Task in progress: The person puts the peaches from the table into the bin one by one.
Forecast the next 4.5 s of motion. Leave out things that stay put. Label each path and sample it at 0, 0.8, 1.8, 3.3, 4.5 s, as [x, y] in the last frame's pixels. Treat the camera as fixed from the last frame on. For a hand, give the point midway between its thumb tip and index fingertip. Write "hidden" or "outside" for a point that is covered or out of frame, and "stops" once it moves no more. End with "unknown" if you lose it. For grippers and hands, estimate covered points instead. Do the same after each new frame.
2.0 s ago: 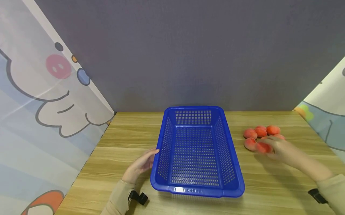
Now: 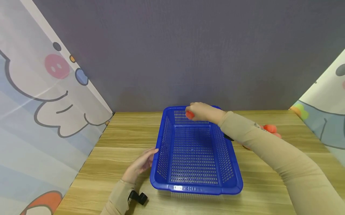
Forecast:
red-orange peach: [190, 114] [177, 121] [177, 128] hidden [181, 131]
right hand: [190, 116] [176, 123] [177, 131] [174, 132] [177, 119]

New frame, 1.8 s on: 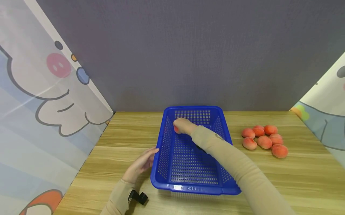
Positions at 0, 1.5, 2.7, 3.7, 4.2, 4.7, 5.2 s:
right hand: [177, 131] [175, 132] [178, 118] [220, 111] [245, 115] [266, 124] [277, 132]

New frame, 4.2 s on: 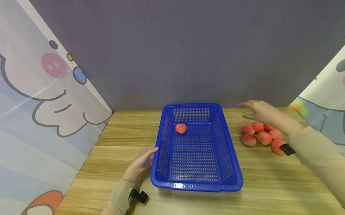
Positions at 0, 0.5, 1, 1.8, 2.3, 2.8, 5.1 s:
red-orange peach: [279, 147] [279, 147] [279, 147] [279, 147] [278, 147] [278, 148] [269, 126]
right hand: [244, 111] [265, 120] [276, 128] [283, 144] [281, 148] [281, 135] [270, 133]

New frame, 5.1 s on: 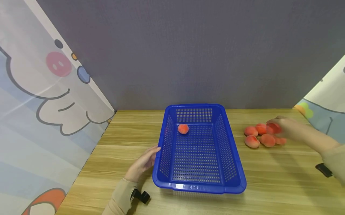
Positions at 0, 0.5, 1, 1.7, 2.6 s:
red-orange peach: [274, 128] hidden hidden [217, 110] [201, 118]

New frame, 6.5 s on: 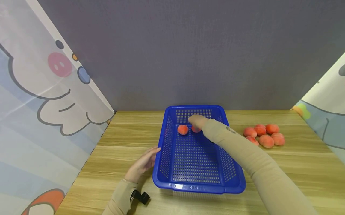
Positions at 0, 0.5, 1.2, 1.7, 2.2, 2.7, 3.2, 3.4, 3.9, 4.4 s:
right hand: [195, 128] [193, 122] [198, 116] [216, 108] [235, 112] [243, 118] [246, 127] [247, 131] [254, 142] [264, 138]

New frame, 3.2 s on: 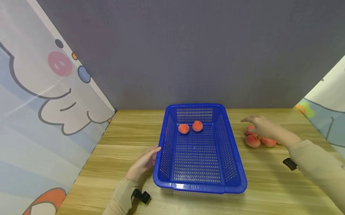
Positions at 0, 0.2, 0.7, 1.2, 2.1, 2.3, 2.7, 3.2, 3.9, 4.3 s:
red-orange peach: [253, 141] [253, 141] [253, 141] [252, 142] [254, 142] [254, 142] [257, 135] [254, 125] [237, 113] [219, 108]
right hand: [248, 126] [249, 130] [256, 141] [266, 137] unknown

